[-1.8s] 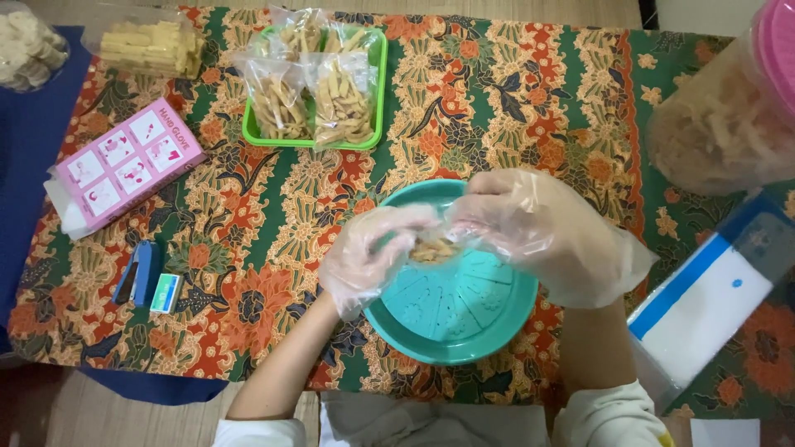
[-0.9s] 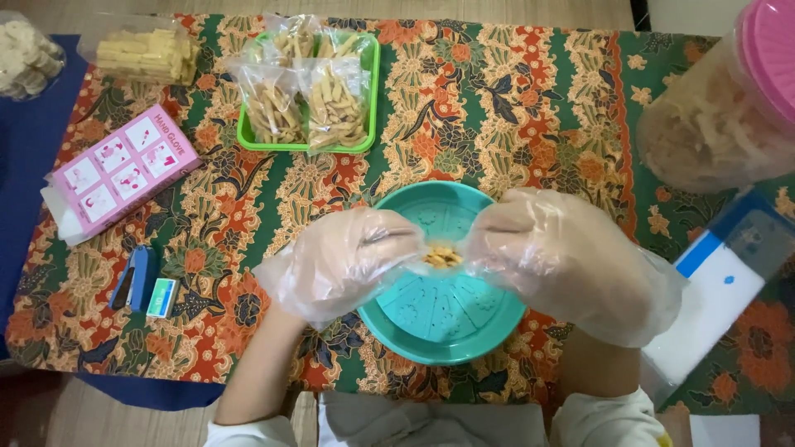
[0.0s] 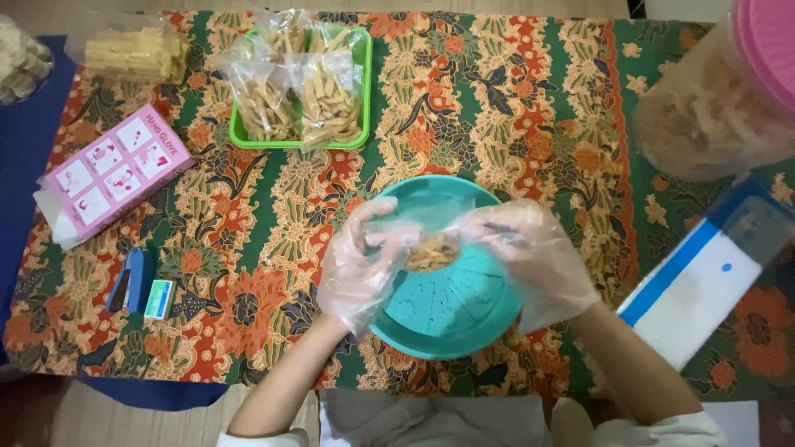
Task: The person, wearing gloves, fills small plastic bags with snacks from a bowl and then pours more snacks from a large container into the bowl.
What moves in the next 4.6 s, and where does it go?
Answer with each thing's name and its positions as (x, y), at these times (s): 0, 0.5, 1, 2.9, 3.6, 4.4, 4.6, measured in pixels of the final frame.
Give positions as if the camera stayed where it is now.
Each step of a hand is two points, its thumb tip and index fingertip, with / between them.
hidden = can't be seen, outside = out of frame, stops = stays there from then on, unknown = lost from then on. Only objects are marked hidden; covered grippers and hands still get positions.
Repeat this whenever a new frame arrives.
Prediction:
small clear bag of brown snack sticks: (430, 252) (423, 253) (425, 250) (267, 73) (246, 86) (264, 104) (261, 108)
left hand: (410, 242)/(398, 201) (393, 238)/(371, 187) (419, 279)/(427, 229) (210, 187)/(249, 192) (239, 176)/(268, 175) (286, 145)/(228, 108) (292, 142)/(230, 113)
right hand: (496, 261)/(467, 236) (453, 237)/(431, 230) (432, 264)/(429, 229) (283, 83)/(291, 102) (253, 103)/(280, 99) (313, 102)/(328, 97) (333, 103)/(343, 98)

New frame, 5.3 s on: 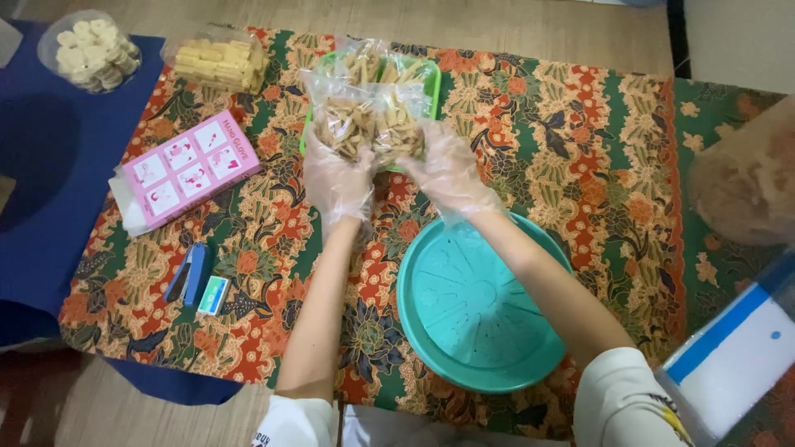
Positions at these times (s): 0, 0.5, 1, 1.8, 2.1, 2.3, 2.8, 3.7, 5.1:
small clear bag of brown snack sticks: (347, 122) (352, 114) (362, 112) (359, 117) stops
large translucent plastic container: (748, 178) (748, 178) (748, 178) (748, 178) (748, 178) (748, 178) outside (776, 233) (724, 209)
round pink lid: hidden hidden hidden outside outside outside outside (770, 186) hidden
heap of yellow snack strips: (745, 192) (745, 192) (745, 192) (745, 192) (745, 192) (745, 192) (738, 203) hidden (717, 198)
left hand: (364, 149)/(319, 118) (376, 137)/(322, 117) (382, 127)/(325, 106) (363, 172)/(358, 164) (401, 187)/(395, 183) (421, 194)/(429, 193) (429, 196)/(434, 193) (432, 197)/(432, 198) (446, 192)/(448, 214)
right hand: (393, 159)/(414, 138) (397, 158)/(412, 125) (407, 164)/(423, 111) (563, 219)/(563, 196) outside outside outside (687, 250)/(712, 253) unknown

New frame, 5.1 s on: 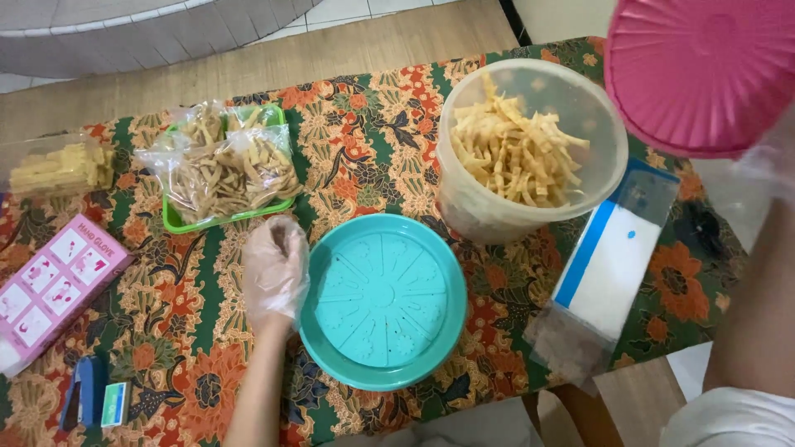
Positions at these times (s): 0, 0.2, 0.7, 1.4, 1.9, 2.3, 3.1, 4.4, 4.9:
large translucent plastic container: (522, 159) (522, 159) (522, 159) (522, 159) (519, 154) (479, 170) (443, 185) (438, 166) (443, 162)
heap of yellow snack strips: (513, 151) (513, 151) (513, 151) (513, 151) (510, 152) (469, 174) (411, 224) (382, 263) (386, 262)
left hand: (291, 226)/(305, 244) (301, 232)/(316, 247) (326, 235)/(326, 237) (326, 239)/(327, 243) (322, 240)/(324, 251) (322, 250)/(326, 262) (324, 245)/(324, 268) (326, 253)/(328, 264) (324, 258)/(324, 222)

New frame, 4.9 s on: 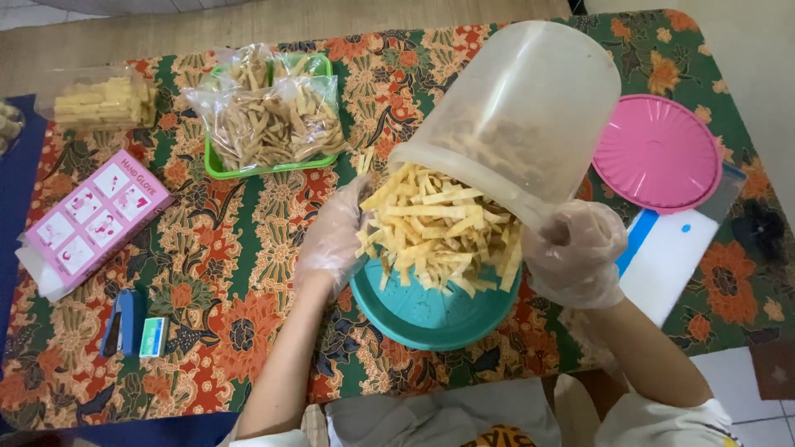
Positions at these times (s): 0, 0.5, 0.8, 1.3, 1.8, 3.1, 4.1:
large translucent plastic container: (512, 127) (515, 123) (516, 134) (527, 119) (577, 72) stops
heap of yellow snack strips: (437, 226) (437, 235) (433, 252) (431, 263) stops
left hand: (378, 214)/(379, 178) (385, 205)/(398, 188) (387, 204)/(399, 194) (379, 213)/(385, 195) (383, 242)/(395, 216) (356, 198)/(366, 181) (325, 178)/(331, 182)
right hand: (558, 203)/(555, 239) (574, 168)/(580, 201) (592, 155)/(602, 176) (628, 95)/(634, 105) (701, 53)/(679, 83) (581, 191)/(575, 205) (532, 307)/(528, 304)

